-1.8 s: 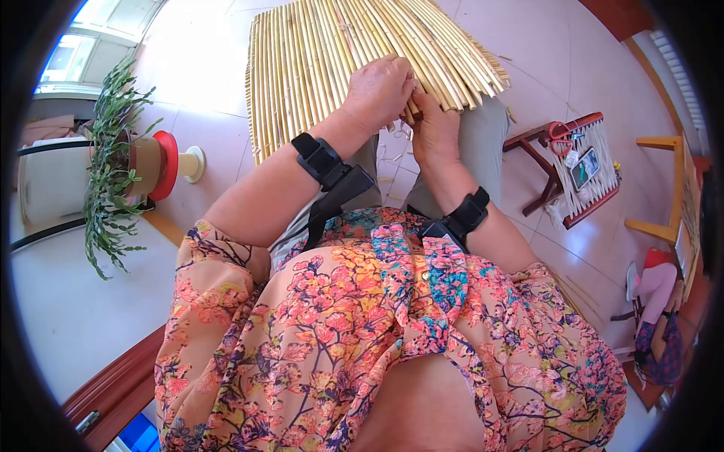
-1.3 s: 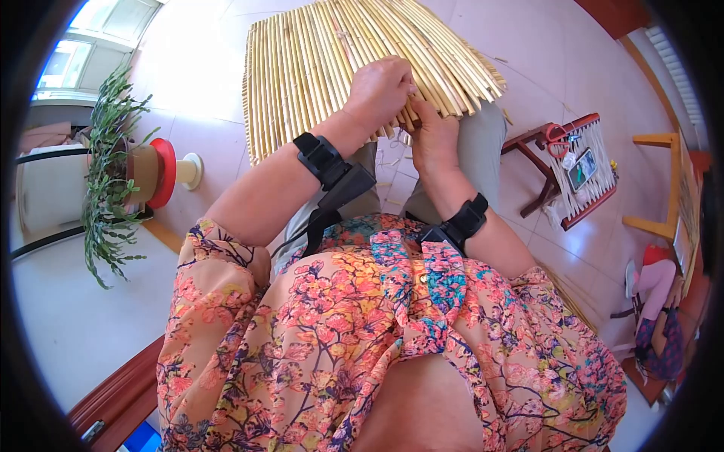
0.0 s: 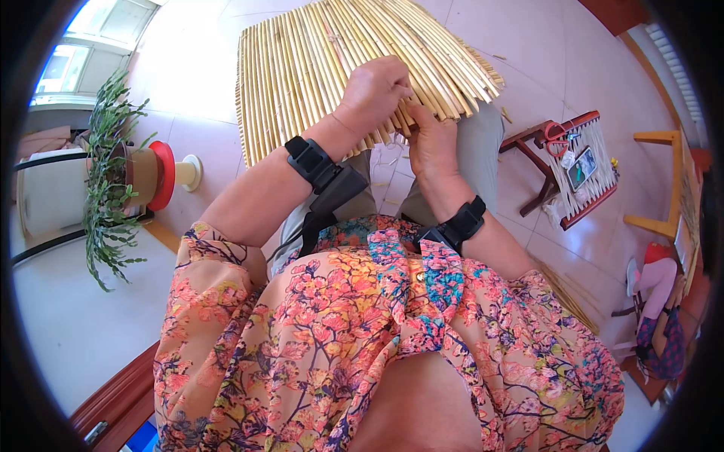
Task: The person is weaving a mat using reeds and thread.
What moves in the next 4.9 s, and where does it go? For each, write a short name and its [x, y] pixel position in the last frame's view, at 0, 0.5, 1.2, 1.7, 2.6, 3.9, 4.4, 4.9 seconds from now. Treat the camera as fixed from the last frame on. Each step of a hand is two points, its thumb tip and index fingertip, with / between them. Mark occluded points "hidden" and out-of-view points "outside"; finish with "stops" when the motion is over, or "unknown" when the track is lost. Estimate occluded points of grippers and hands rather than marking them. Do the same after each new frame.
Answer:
woven reed mat: [348, 61] [348, 63] [328, 76] [286, 90] [290, 90] hidden hidden [302, 88]
thin white thread: [394, 149] [393, 153] [440, 138] [376, 110] [384, 111] hidden hidden [514, 31]
left hand: [406, 84]/[398, 82] [406, 87]/[400, 85] [376, 134]/[373, 110] [337, 145]/[341, 131] [345, 145]/[348, 138] unknown
right hand: [413, 99]/[415, 88] [411, 104]/[416, 88] [482, 128]/[474, 125] [358, 113]/[357, 104] [351, 104]/[358, 102] unknown

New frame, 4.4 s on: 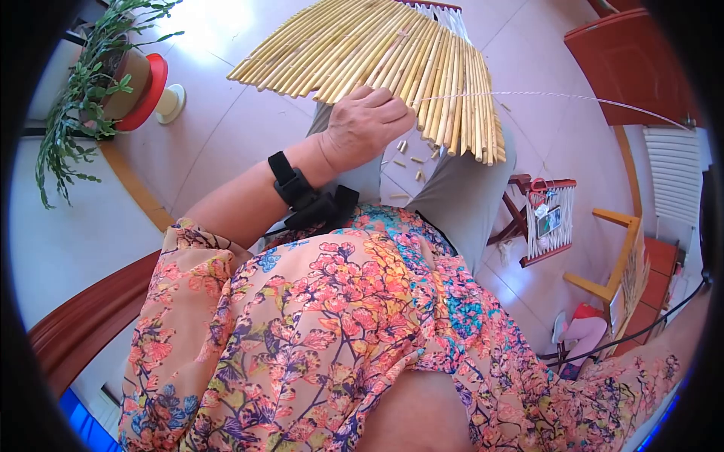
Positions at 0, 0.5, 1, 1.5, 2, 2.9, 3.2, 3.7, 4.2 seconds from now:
woven reed mat: hidden [387, 56] [381, 61] [380, 61] [378, 62] [377, 59] [366, 56] [392, 51] [377, 46]
thin white thread: hidden [557, 97] [439, 102] [426, 102] [424, 103] [419, 107] [449, 102] stops

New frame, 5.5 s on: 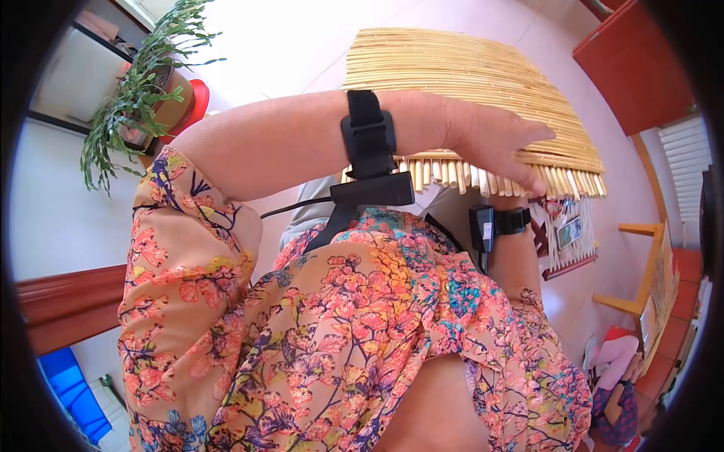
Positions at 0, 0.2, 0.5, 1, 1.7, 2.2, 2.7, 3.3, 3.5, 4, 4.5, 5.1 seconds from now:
woven reed mat: [464, 90] [478, 113] [479, 113] [460, 104] [458, 108] [444, 111] [450, 112] [446, 116] [447, 116] [447, 110] [458, 103] [444, 105]
left hand: [535, 201]/[546, 138] [544, 158]/[537, 131] [523, 44]/[524, 55] outside [364, 202]/[392, 112] [392, 204]/[426, 142] [373, 166]/[421, 139] [370, 171]/[421, 143] [372, 172]/[423, 146] [375, 167]/[424, 138] [364, 145]/[430, 115] [369, 157]/[427, 130]
right hand: [530, 157]/[514, 132] [531, 156]/[513, 133] [535, 129]/[514, 107] [501, 153]/[510, 129] [488, 177]/[490, 153] [484, 173]/[484, 149] [465, 172]/[469, 145] [431, 175]/[428, 149] [432, 171]/[430, 150] [431, 172]/[427, 153] [445, 159]/[449, 138] [423, 167]/[415, 162]

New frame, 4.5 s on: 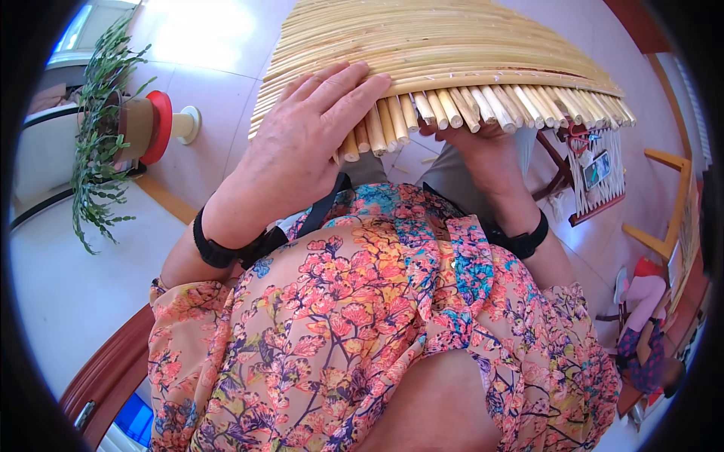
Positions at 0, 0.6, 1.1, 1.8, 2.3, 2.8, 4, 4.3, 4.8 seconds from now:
woven reed mat: [424, 51] [416, 59] [412, 59] [413, 61] [416, 61] [409, 69] [462, 21] [455, 19] [415, 43]
left hand: [330, 127]/[388, 73] [344, 140]/[394, 91] [345, 137]/[391, 88] [348, 140]/[396, 94] [346, 141]/[391, 94] [348, 149]/[394, 104] [339, 96]/[377, 36] [337, 104]/[371, 35] [327, 124]/[381, 65]
right hand: [436, 120]/[434, 95] [420, 135]/[409, 132] [419, 136]/[411, 119] [423, 124]/[417, 116] [422, 127]/[412, 128] [421, 138]/[418, 142] [416, 75]/[410, 88] [410, 77]/[402, 88] [407, 111]/[407, 109]

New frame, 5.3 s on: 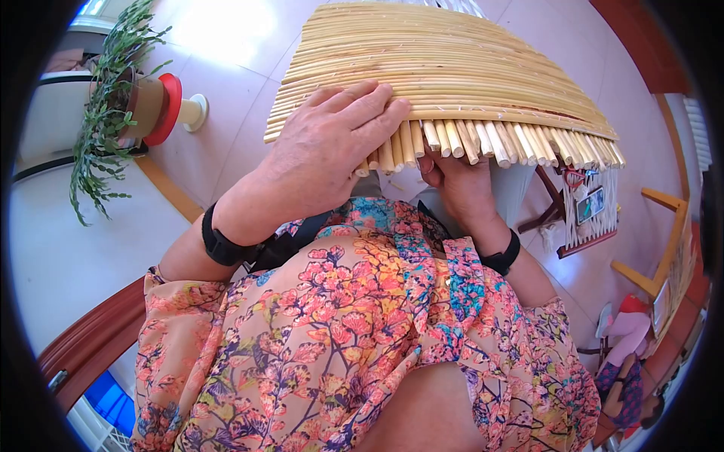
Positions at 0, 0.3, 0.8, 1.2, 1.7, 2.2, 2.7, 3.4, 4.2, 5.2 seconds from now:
woven reed mat: [432, 73] [431, 70] [434, 71] [431, 79] [429, 82] [456, 48] [471, 37] outside outside [520, 7]
thin white thread: hidden hidden [422, 187] [422, 190] [424, 191] [416, 151] [408, 88] [412, 32] [427, 14] [433, 21]
left hand: [358, 145]/[412, 96] [362, 144]/[415, 97] [364, 147]/[416, 99] [367, 155]/[416, 108] [367, 159]/[413, 111] [391, 117]/[404, 64] [394, 61]/[383, 42] outside outside outside
right hand: [427, 141]/[421, 140] [431, 137]/[429, 129] [435, 131]/[435, 117] [433, 139]/[425, 146] [429, 143]/[424, 132] [412, 94]/[410, 89] [431, 76]/[421, 64] [417, 40]/[409, 48] [422, 30]/[435, 46] [428, 35]/[440, 53]

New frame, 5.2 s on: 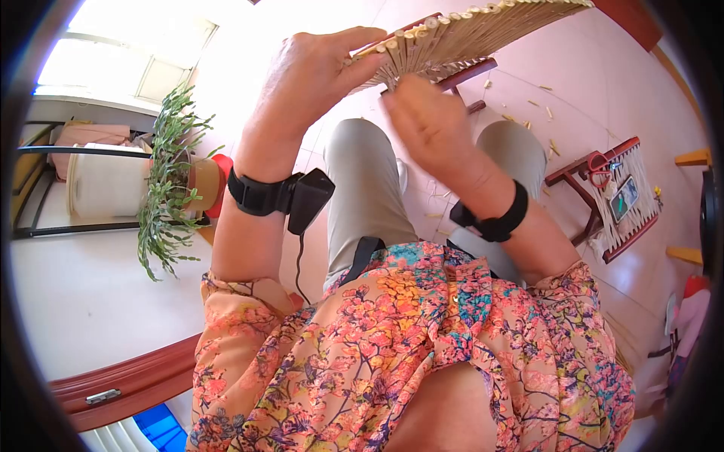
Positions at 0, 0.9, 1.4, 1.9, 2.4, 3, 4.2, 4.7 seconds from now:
woven reed mat: [452, 40] [469, 55] [464, 53] [463, 58] [461, 56] [446, 78] [409, 51] [415, 49]
thin white thread: [387, 88] [525, 127] [542, 146] [525, 153] [525, 153] [526, 160] [435, 86] [396, 75]
left hand: [379, 58]/[377, 34] [394, 85]/[398, 49] [376, 71]/[375, 39] [374, 67]/[376, 37] [369, 71]/[370, 40] [362, 66]/[361, 46] [360, 34]/[351, 41] [364, 34]/[352, 45]
right hand: [386, 101]/[401, 111] [626, 160]/[617, 153] [666, 238]/[661, 230] [654, 244]/[649, 236] [646, 243]/[648, 237] [627, 272]/[627, 277] [500, 100]/[491, 96] [394, 76]/[392, 82]

